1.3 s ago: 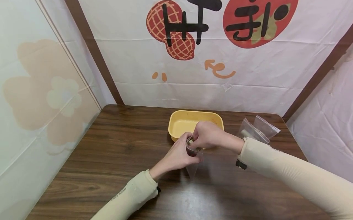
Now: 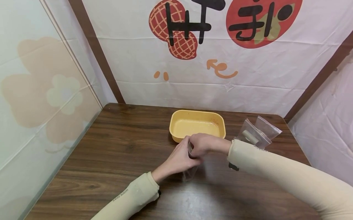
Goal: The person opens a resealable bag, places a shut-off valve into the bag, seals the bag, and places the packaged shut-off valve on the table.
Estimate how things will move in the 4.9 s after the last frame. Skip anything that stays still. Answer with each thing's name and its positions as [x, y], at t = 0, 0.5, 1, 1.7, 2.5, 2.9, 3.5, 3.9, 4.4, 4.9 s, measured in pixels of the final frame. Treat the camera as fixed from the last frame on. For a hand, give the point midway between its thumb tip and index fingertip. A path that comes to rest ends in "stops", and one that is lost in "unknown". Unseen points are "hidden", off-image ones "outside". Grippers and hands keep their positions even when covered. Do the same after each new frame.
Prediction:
clear resealable plastic bag: [191, 164] [187, 164] [187, 164] [187, 161] [189, 158] [190, 158] [196, 158] stops
brass shut-off valve with red handle: [191, 150] hidden hidden [185, 170] [186, 164] [188, 164] [191, 165] [191, 165] [193, 167] [193, 167]
left hand: [191, 151] [193, 152] [191, 153] [189, 149] [181, 163] [189, 164] [192, 162] [190, 163] [191, 165] [185, 165]
right hand: [187, 151] [187, 153] [185, 154] [188, 154] [198, 156] [198, 154] [197, 154] [202, 154] stops

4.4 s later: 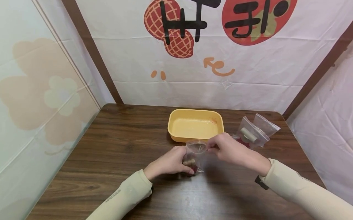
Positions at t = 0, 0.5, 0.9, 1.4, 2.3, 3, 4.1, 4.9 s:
left hand: [189, 164] [183, 164] [179, 144] [173, 144] [174, 142] stops
right hand: [200, 151] [202, 152] [200, 144] [203, 149] [177, 143] [175, 143] [182, 143] [186, 143]

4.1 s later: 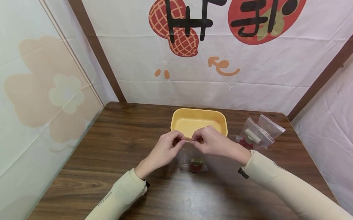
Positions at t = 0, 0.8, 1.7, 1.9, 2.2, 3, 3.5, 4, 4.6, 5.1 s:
clear resealable plastic bag: [195, 156] [195, 156] [196, 155] [195, 155] [195, 155] [196, 155] [196, 156] [195, 156] [202, 155] [217, 151]
brass shut-off valve with red handle: [196, 166] [196, 165] [197, 164] [197, 163] [197, 164] [197, 164] [197, 164] [196, 165] [203, 163] [217, 158]
right hand: [186, 143] [190, 144] [192, 143] [195, 143] [196, 144] [205, 146] [193, 145] [191, 147] [199, 148] [215, 144]

